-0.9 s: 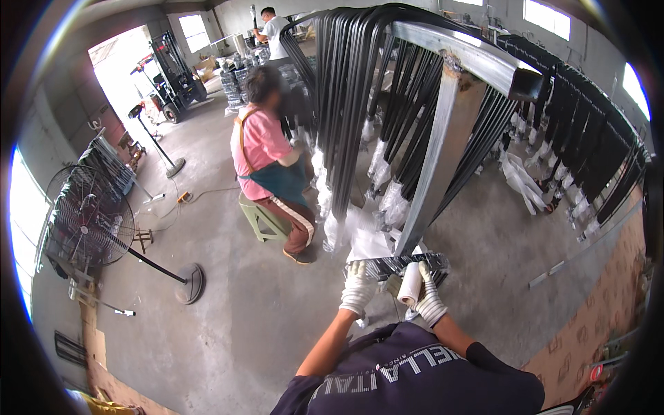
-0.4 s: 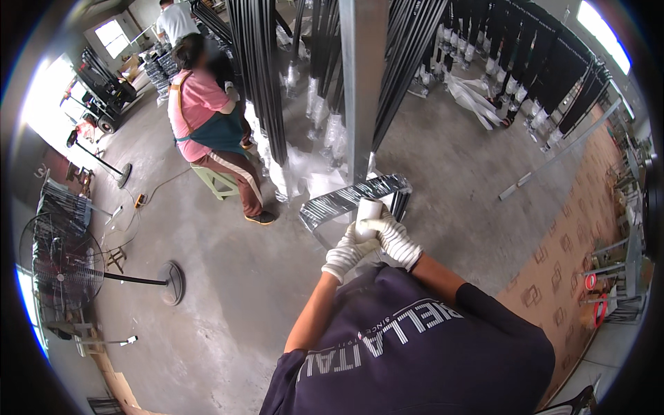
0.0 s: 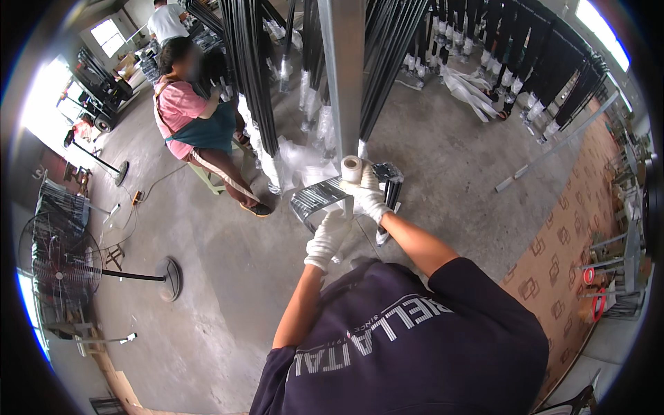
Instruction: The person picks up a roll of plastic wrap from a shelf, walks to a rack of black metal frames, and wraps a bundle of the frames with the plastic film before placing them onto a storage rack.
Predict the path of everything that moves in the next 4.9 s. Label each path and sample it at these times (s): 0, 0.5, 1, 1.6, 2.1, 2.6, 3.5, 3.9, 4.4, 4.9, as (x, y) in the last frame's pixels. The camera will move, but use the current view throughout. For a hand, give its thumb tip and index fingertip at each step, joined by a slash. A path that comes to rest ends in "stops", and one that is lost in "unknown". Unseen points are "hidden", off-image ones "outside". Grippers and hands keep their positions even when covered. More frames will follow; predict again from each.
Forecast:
left hand: (347, 226)/(339, 211) (331, 251)/(330, 242) (322, 264)/(323, 255) (399, 222)/(400, 219) (460, 170)/(456, 170) (465, 96)/(462, 99) (370, 34)/(367, 36) (340, 13)/(340, 14) (295, 8)/(295, 11) (281, 1)/(282, 2)
right hand: (342, 185)/(351, 166) (338, 186)/(349, 165) (358, 222)/(371, 208) (412, 229)/(406, 229) (477, 164)/(472, 160) (467, 78)/(464, 78) outside outside outside outside

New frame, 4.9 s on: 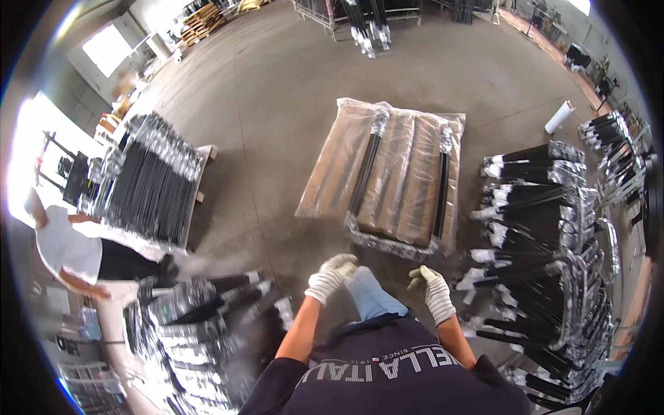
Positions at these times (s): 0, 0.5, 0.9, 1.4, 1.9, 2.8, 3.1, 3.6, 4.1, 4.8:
left hand: (351, 268)/(352, 261) (268, 133)/(272, 133) (263, 57)/(264, 56) (331, 8)/(333, 9) outside outside (364, 1)/outside outside/(374, 1) outside (357, 2)/(357, 3)
right hand: (422, 267)/(412, 276) (322, 104)/(318, 108) (302, 45)/(299, 52) (336, 15)/(332, 16) outside outside outside outside outside outside

